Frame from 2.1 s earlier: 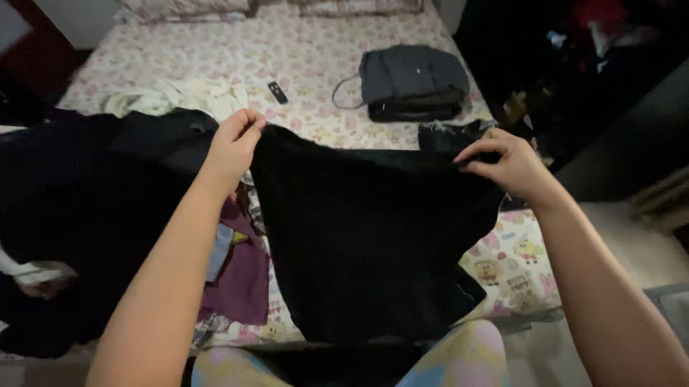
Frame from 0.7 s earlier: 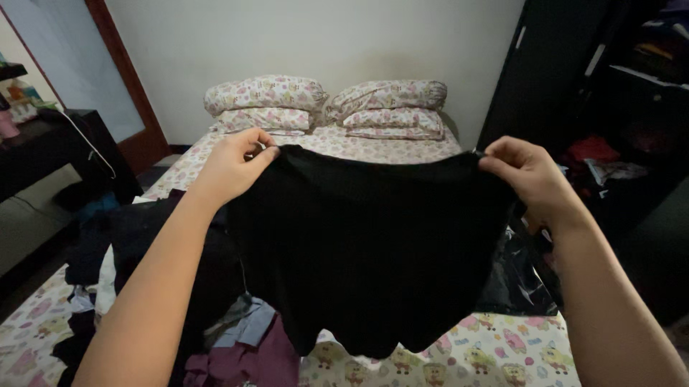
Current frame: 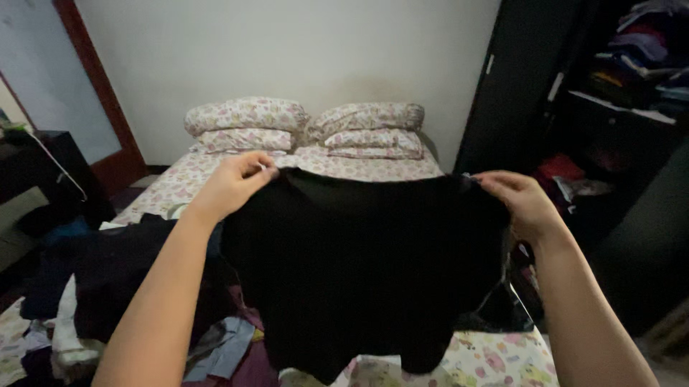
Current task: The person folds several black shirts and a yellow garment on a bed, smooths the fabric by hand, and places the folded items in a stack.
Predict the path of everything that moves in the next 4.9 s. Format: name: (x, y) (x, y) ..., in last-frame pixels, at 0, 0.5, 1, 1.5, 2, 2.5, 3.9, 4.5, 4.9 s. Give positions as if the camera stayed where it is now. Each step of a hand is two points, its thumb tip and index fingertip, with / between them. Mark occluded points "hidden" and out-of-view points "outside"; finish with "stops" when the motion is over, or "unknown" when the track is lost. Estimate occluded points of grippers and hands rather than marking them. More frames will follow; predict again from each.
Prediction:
black top with pale seams: (366, 269) (293, 268) (294, 280) (351, 295) (378, 261) (324, 305) (310, 256) (269, 291) (328, 255)
left hand: (275, 175)/(272, 177) (297, 169)/(291, 162) (209, 185)/(209, 187) (287, 189)/(287, 193) (374, 176)/(375, 160) (358, 195)/(348, 179) (237, 170)/(220, 162) (254, 182)/(228, 165) (299, 165)/(278, 158)
right hand: (482, 188)/(475, 188) (345, 295)/(342, 282) (422, 227)/(414, 229) (418, 184)/(411, 188) (385, 181)/(375, 176) (376, 216)/(392, 205) (441, 233)/(438, 198) (337, 296)/(333, 276) (366, 241)/(362, 228)

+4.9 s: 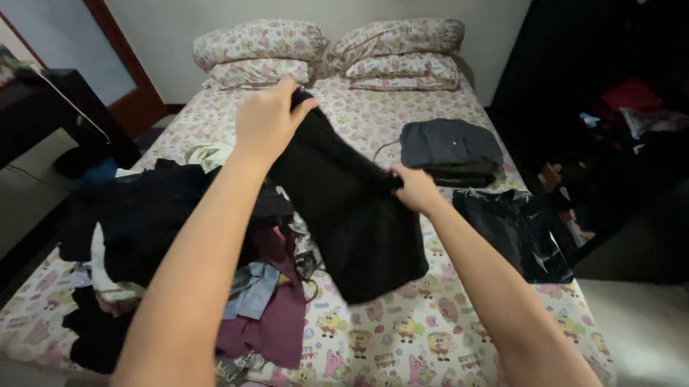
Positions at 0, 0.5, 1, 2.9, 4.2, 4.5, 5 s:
black top with pale seams: (353, 210) (380, 222) (368, 292) (356, 139) (367, 145) stops
black T-shirt with blue print: (239, 197) (239, 197) (239, 197) (239, 197) (283, 157) (315, 89) (380, 96)
large plain black garment: (151, 220) (151, 220) (151, 220) (151, 220) (224, 225) (226, 130) (253, 145)
left hand: (319, 103)/(293, 94) (381, 219)/(360, 210) (369, 251)/(356, 232) (324, 173)/(326, 166) (254, 190)/(247, 193) (206, 159)/(217, 160) (187, 118)/(191, 119)
right hand: (395, 194)/(390, 179) (417, 249)/(408, 240) (404, 349)/(404, 315) (388, 159)/(383, 145) (276, 53)/(270, 55) outside outside

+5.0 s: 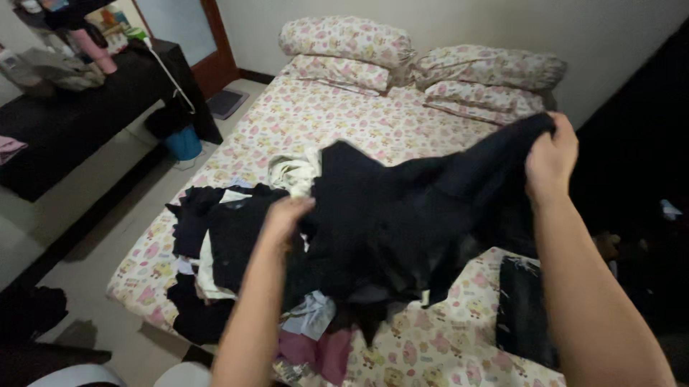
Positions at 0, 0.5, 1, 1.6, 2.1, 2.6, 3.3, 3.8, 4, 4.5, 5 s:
black T-shirt with blue print: (458, 204) (489, 267) (491, 268) (490, 299) (472, 280) (493, 290) (456, 279) (442, 321) (439, 318) (456, 306) (430, 317)
large plain black garment: (344, 226) (272, 234) (311, 276) stops
left hand: (300, 198)/(301, 192) (197, 141)/(196, 141) (433, 314)/(422, 273) (447, 302)/(445, 262) (406, 257)/(409, 251) (420, 291)/(420, 272) (383, 239)/(384, 232) (484, 275)/(482, 257) (452, 296)/(443, 263) (401, 269)/(396, 265) (460, 307)/(454, 260)
right hand: (539, 127)/(532, 117) (602, 252)/(602, 235) (520, 207)/(515, 197) (584, 235)/(585, 230) (585, 230)/(582, 219) (570, 226)/(562, 211) (592, 250)/(586, 230) (469, 295)/(477, 222) (470, 284)/(467, 259) (541, 260)/(540, 254) (480, 287)/(478, 267)

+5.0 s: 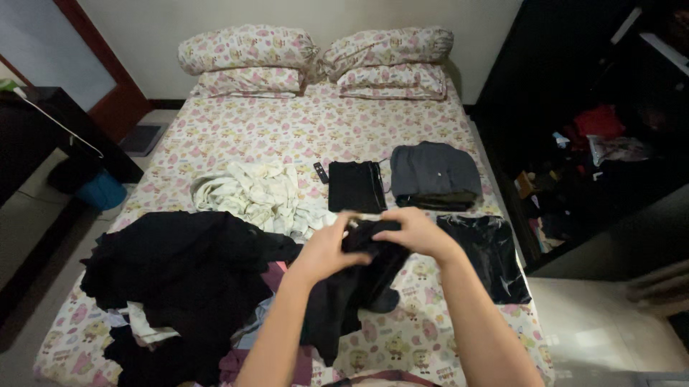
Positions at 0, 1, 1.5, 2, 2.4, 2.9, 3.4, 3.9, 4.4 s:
black T-shirt with blue print: (353, 279) (400, 244) (390, 248) (370, 223) (365, 222) (363, 237) (407, 226) (399, 225) (424, 247)
left hand: (366, 259)/(354, 221) (314, 245)/(298, 243) (305, 244)/(287, 242) (271, 172)/(260, 169) (270, 180)/(260, 170) (250, 169)/(252, 159) (293, 173)/(292, 166) (290, 178)/(286, 169) (294, 221)/(299, 211)
right hand: (379, 238)/(376, 221) (488, 176)/(493, 167) (492, 186)/(496, 180) (487, 178)/(490, 175) (488, 179)/(495, 171) (482, 211)/(490, 195) (549, 187)/(545, 180) (546, 190)/(552, 206) (553, 182)/(556, 189)

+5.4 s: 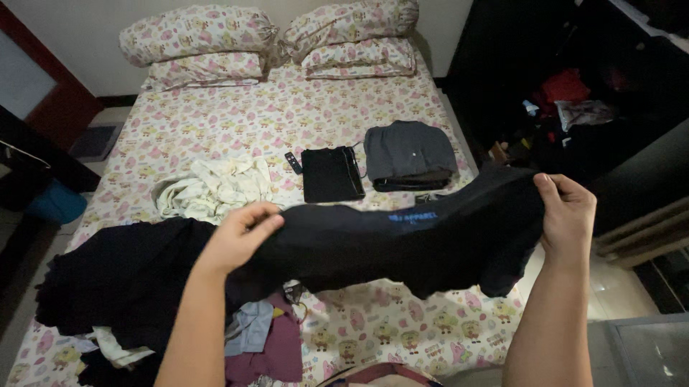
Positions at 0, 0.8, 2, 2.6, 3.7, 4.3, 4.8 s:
black T-shirt with blue print: (393, 245) (355, 256) (377, 253) (331, 244) (308, 241) (287, 234) (265, 240)
left hand: (279, 223)/(280, 219) (241, 201)/(248, 193) (369, 200)/(369, 188) (354, 190)/(352, 168) (256, 180)/(241, 173) (230, 166)/(214, 162) (160, 164)/(158, 161)
right hand: (539, 176)/(533, 179) (486, 205)/(472, 203) (403, 202)/(382, 180) (371, 214)/(386, 187) (387, 229)/(384, 221) (376, 259)/(381, 245) (340, 266)/(331, 252)

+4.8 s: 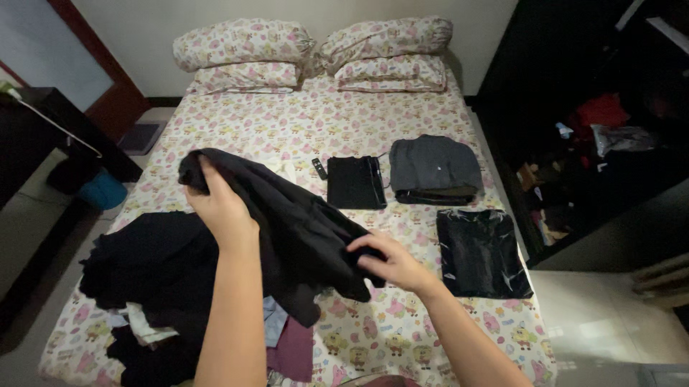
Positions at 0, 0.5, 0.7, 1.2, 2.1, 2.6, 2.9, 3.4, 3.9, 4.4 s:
black T-shirt with blue print: (293, 231) (276, 220) (271, 224) (273, 231) (248, 229) (215, 227) (222, 260) (227, 261) (317, 198) (342, 196)
left hand: (208, 153)/(207, 150) (174, 152)/(200, 147) (168, 158)/(192, 153) (129, 153)/(135, 140) (112, 124)/(133, 116) (51, 129)/(89, 136) (90, 166)/(107, 176) (95, 159)/(116, 173) (170, 141)/(158, 137) (192, 98)/(165, 97)
right hand: (361, 265)/(353, 250) (339, 271)/(328, 240) (342, 266)/(330, 251) (386, 242)/(388, 216) (341, 259)/(332, 231) (336, 257)/(325, 249) (316, 262)/(308, 252) (320, 266)/(313, 249) (473, 180)/(470, 170) (522, 183)/(528, 181)

